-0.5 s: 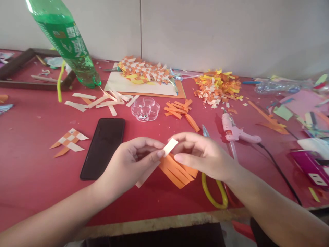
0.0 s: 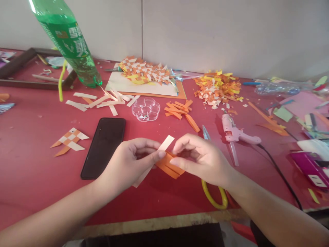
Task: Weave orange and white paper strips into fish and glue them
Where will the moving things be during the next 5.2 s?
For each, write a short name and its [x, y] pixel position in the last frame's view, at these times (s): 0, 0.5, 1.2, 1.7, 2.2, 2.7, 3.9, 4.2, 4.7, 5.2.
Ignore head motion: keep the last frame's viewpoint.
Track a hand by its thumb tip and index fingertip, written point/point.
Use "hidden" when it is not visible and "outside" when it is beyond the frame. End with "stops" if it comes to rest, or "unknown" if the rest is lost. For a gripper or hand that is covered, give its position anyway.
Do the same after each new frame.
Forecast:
woven piece of orange strips on a white strip: [168, 163] [167, 159] [167, 148] [167, 148] [167, 148] [167, 148] [167, 148] [167, 148] [167, 148] [168, 156]
white paper strip: hidden hidden hidden hidden hidden hidden [177, 134] [199, 127] [200, 122] [196, 138]
white paper strip: hidden hidden hidden hidden hidden hidden [149, 152] [146, 138] [142, 121] [139, 109]
left hand: [168, 156]/[163, 151] [164, 151]/[161, 152] [143, 129]/[142, 128] [117, 102]/[121, 100] [118, 101]/[118, 96] [116, 94]/[114, 87] [170, 137]/[172, 121] [144, 107]/[149, 100] [156, 114]/[153, 115] [161, 155]/[160, 148]
right hand: [172, 159]/[176, 153] [174, 154]/[176, 153] [176, 144]/[173, 140] [181, 140]/[176, 139] [181, 141]/[175, 139] [181, 141]/[175, 141] [194, 132]/[189, 130] [202, 121]/[195, 118] [195, 123]/[189, 117] [195, 128]/[190, 137]

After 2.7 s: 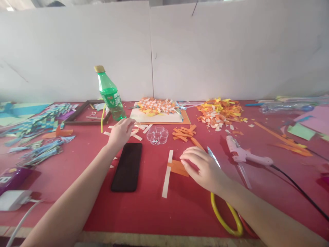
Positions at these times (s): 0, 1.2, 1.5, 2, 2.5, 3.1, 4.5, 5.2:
woven piece of orange strips on a white strip: [176, 167] [176, 167] [176, 167] [176, 167] [177, 175] [170, 168] [174, 173] [171, 177]
white paper strip: hidden [181, 154] [199, 149] [199, 144] [197, 158] [193, 167] [188, 150] [188, 150]
white paper strip: hidden [160, 168] [158, 158] [154, 145] [152, 135] stops
left hand: [136, 126]/[135, 120] [175, 156]/[176, 144] [156, 133]/[159, 128] [164, 139]/[163, 139] [171, 173]/[170, 167] [165, 172]/[165, 164] [171, 190]/[175, 183] [172, 194]/[171, 189]
right hand: [186, 161]/[181, 161] [194, 152]/[190, 151] [200, 144]/[195, 142] [195, 145]/[191, 140] [194, 149]/[193, 157] [189, 158]/[190, 159] [178, 172]/[183, 173] [178, 176]/[172, 172]

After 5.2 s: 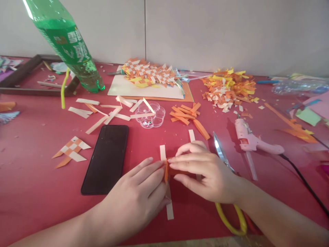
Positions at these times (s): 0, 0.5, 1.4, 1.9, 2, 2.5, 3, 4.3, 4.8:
woven piece of orange strips on a white strip: [167, 171] [166, 171] [167, 170] [166, 170] [166, 170] [169, 161] [167, 155] stops
left hand: [168, 194]/[166, 185] [167, 195]/[162, 189] [169, 195]/[166, 185] [169, 194]/[163, 190] [167, 193]/[161, 191] [167, 194]/[169, 175] [168, 193]/[167, 170] stops
right hand: [177, 174]/[169, 168] [176, 175]/[167, 169] [178, 172]/[167, 169] [180, 173]/[165, 168] [181, 174]/[163, 172] [183, 162]/[184, 163] [179, 165]/[175, 160] [188, 173]/[175, 165] [189, 175]/[174, 169]

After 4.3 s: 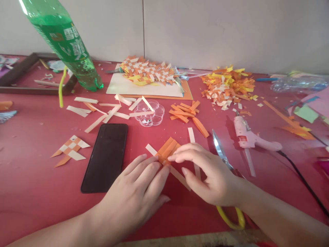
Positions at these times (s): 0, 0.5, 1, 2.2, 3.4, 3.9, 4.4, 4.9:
woven piece of orange strips on a white strip: [166, 154] [166, 153] [166, 154] [170, 156] [166, 160] stops
white paper strip: [193, 141] [193, 141] [193, 141] [197, 153] [177, 171] [176, 170] [176, 173] [177, 173]
right hand: [187, 171]/[174, 162] [188, 172]/[173, 166] [189, 170]/[174, 165] [195, 142]/[189, 127] [179, 161]/[168, 153] [180, 163]/[168, 152] [181, 166]/[169, 154] [182, 163]/[171, 159]

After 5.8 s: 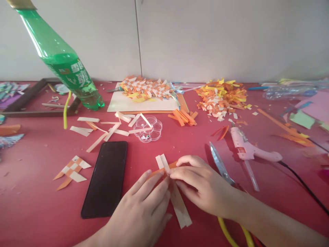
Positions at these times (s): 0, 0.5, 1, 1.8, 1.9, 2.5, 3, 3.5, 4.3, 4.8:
pink hot glue gun: [248, 150] [248, 150] [220, 168] [204, 166] [204, 166] [194, 160] [198, 167] [208, 175] stops
right hand: [183, 178]/[170, 178] [266, 155]/[257, 143] [237, 173]/[230, 176] [212, 176]/[187, 177] [212, 176]/[188, 176] [210, 170]/[203, 171] [210, 170]/[216, 173] [226, 186]/[226, 189] [222, 184]/[204, 183] [222, 181]/[219, 184]

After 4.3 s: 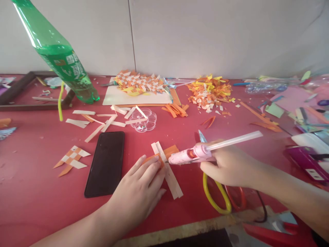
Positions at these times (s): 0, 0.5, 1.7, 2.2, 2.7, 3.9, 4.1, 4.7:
pink hot glue gun: [195, 155] [194, 155] [234, 146] stops
left hand: [163, 186]/[166, 169] [163, 185]/[166, 168] [163, 185]/[166, 169] [162, 184]/[166, 169] [160, 183]/[166, 173] [164, 182]/[150, 157] [163, 183]/[153, 163] [171, 194]/[161, 164]
right hand: [207, 161]/[193, 163] [207, 159]/[205, 162] [254, 138]/[232, 132] [180, 157]/[167, 159] stops

